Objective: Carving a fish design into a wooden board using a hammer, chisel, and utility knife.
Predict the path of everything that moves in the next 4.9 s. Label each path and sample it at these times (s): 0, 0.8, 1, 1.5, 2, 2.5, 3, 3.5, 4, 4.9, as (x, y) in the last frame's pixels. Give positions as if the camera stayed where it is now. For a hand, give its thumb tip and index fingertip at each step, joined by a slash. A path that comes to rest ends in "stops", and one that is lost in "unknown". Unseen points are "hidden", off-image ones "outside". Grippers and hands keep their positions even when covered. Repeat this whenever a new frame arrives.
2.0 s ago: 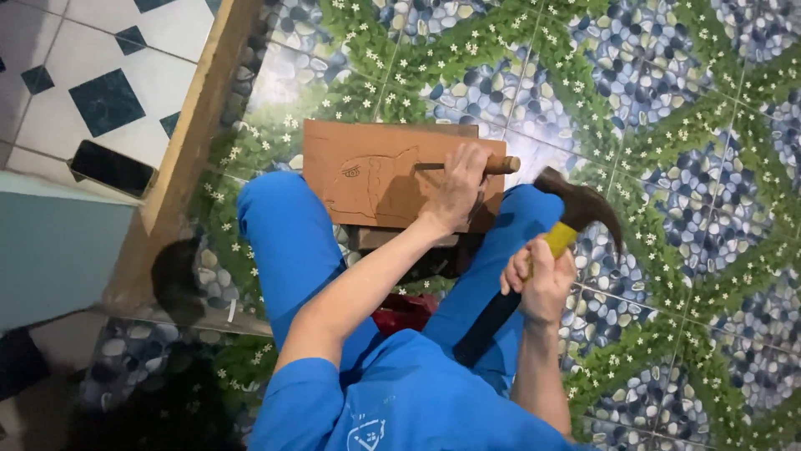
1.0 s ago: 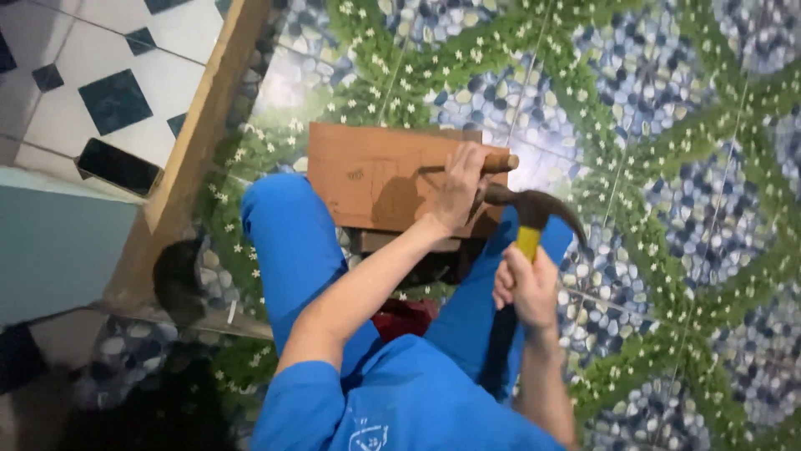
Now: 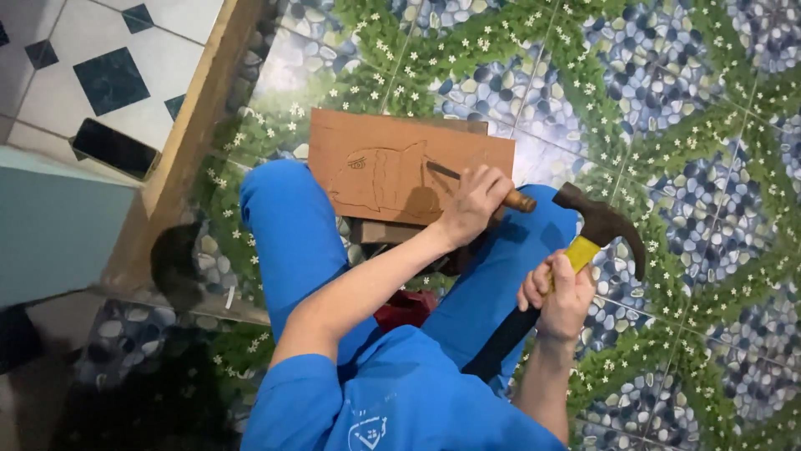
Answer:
claw hammer with yellow and black handle: (577, 257) (573, 253) (572, 253) (584, 240) (579, 211) (598, 221) (588, 212) (575, 235) (570, 242) (606, 261)
wooden-handled chisel: (482, 185) (475, 165) (474, 163) (473, 153) (473, 156) (470, 150) (467, 147) (479, 168) stops
left hand: (506, 194)/(511, 191) (496, 171)/(501, 162) (496, 169)/(500, 158) (501, 150)/(496, 143) (502, 156)/(498, 149) (497, 147)/(492, 144) (491, 144)/(488, 140) (508, 177)/(515, 157) (510, 175)/(512, 163) (514, 177)/(509, 168)
right hand: (560, 259)/(547, 261) (558, 254)/(545, 257) (558, 254)/(545, 257) (569, 239)/(556, 242) (564, 211)/(547, 231) (577, 216)/(563, 231) (567, 207)/(551, 221) (558, 237)/(546, 242) (555, 243)/(545, 247) (591, 252)/(576, 252)

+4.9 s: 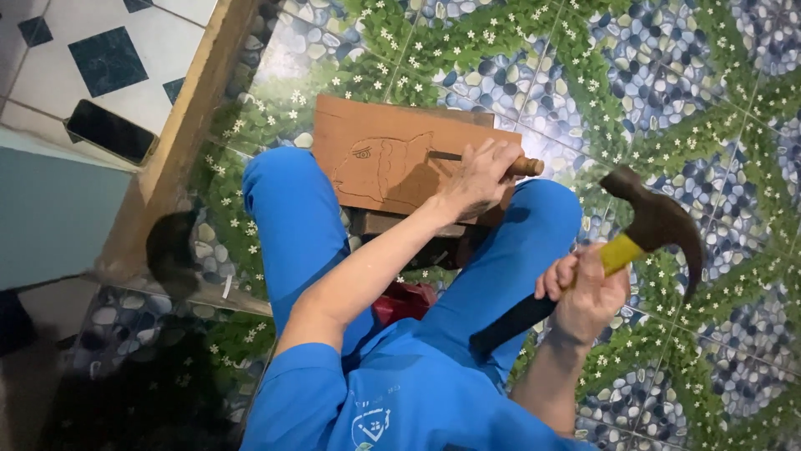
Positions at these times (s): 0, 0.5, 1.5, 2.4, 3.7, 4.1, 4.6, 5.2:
claw hammer with yellow and black handle: (612, 258) (570, 230) (578, 247) (582, 267) (565, 256) (566, 258) (576, 265) (586, 279)
wooden-handled chisel: (486, 162) (482, 157) (480, 166) (480, 165) (476, 161) (473, 177) stops
left hand: (520, 172)/(516, 163) (514, 169)/(511, 164) (503, 176)/(500, 175) (505, 178)/(501, 175) (507, 174)/(494, 165) (496, 201)/(493, 188) (513, 205)/(495, 190) (514, 200)/(498, 190)
right hand: (597, 249)/(582, 249) (550, 230)/(542, 245) (561, 244)/(549, 250) (564, 260)/(553, 263) (546, 246)/(528, 269) (547, 256)/(537, 264) (556, 262)/(548, 267) (566, 273)/(556, 279)

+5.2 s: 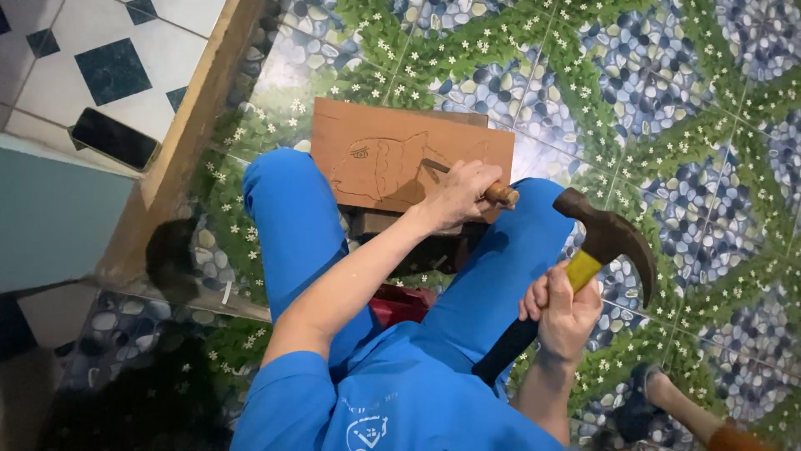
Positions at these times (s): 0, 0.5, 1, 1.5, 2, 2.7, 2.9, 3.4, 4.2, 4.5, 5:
claw hammer with yellow and black handle: (578, 273) (539, 262) (545, 258) (565, 256) (553, 251) (543, 231) (543, 230) (535, 204) (442, 145) (430, 144) (429, 141)
wooden-handled chisel: (469, 180) (466, 176) (468, 175) (462, 152) (399, 121) (389, 123) (385, 125) (393, 139) (387, 133) (380, 139) (384, 141)
left hand: (507, 200)/(491, 191) (496, 196)/(488, 186) (500, 195)/(488, 181) (492, 163)/(489, 151) (409, 102)/(395, 94) (396, 106)/(389, 107) (392, 103)/(385, 103) (406, 123)/(396, 124) (405, 142)/(407, 124) (398, 143)/(395, 129) (395, 136)/(382, 118)
right hand: (559, 267)/(550, 274) (523, 258)/(518, 271) (532, 251)/(524, 275) (550, 251)/(538, 269) (532, 250)/(533, 266) (525, 232)/(523, 242) (527, 228)/(521, 242) (515, 205)/(515, 241) (441, 156)/(429, 139) (430, 156)/(434, 154) (440, 147)/(438, 147)

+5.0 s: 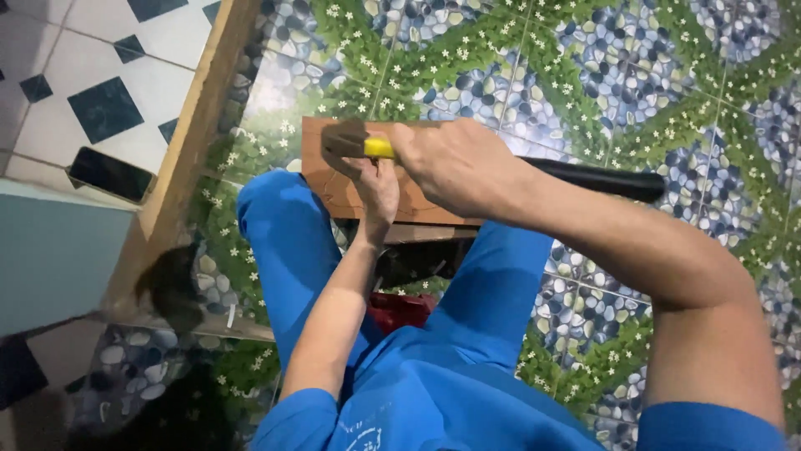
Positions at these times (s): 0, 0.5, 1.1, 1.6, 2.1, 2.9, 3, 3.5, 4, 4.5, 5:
claw hammer with yellow and black handle: (407, 150) (403, 152) (393, 147) (394, 154) (392, 149) (418, 151) (423, 152) (450, 149) (485, 180) (481, 185) (505, 207)
wooden-handled chisel: (369, 153) (365, 155) (361, 157) (363, 162) (362, 158) (362, 159) (354, 158) (357, 162) (371, 155) (384, 167) (425, 182)
left hand: (380, 147)/(365, 130) (376, 146)/(366, 131) (372, 151)/(369, 134) (381, 145)/(376, 134) (378, 151)/(374, 133) (365, 151)/(360, 143) (345, 151)/(337, 146) (346, 142)/(339, 145) (369, 144)/(383, 147) (410, 149)/(404, 151) (446, 176)/(439, 168)
right hand: (417, 155)/(415, 155) (411, 161)/(411, 159) (403, 155)/(399, 149) (402, 161)/(402, 159) (395, 157)/(395, 153) (417, 157)/(421, 154) (426, 157)/(432, 161) (445, 168)/(454, 163) (470, 186)/(473, 195) (466, 189)/(469, 198) (492, 211)/(491, 218)

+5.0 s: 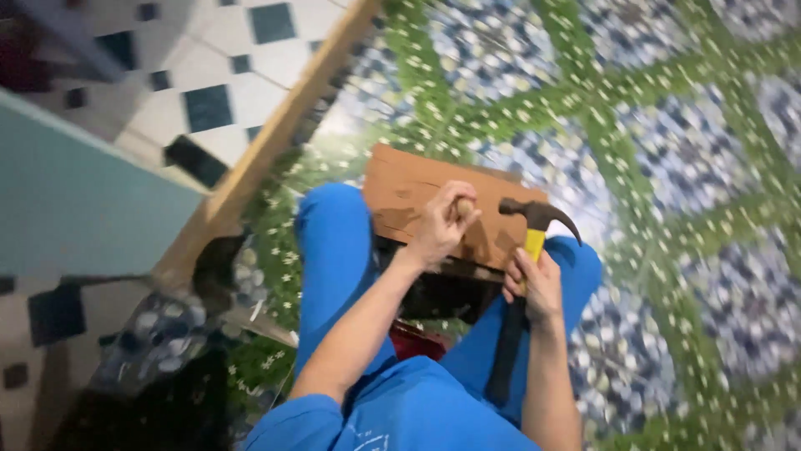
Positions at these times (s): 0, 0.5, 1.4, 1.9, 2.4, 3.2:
claw hammer with yellow and black handle: (533, 248) (573, 290) (571, 331) (548, 325) (544, 318) (554, 323)
wooden-handled chisel: (458, 210) (474, 239) (474, 228) (476, 221) (477, 216) (481, 229)
left hand: (480, 208)/(473, 199) (507, 271)/(491, 262) (513, 253)/(492, 250) (517, 237)/(493, 241) (515, 228)/(496, 234) (525, 246)/(499, 248)
right hand: (519, 249)/(518, 256) (560, 288)/(551, 292) (554, 327)/(550, 337) (529, 326)/(527, 339) (525, 318)/(534, 305) (538, 320)/(537, 338)

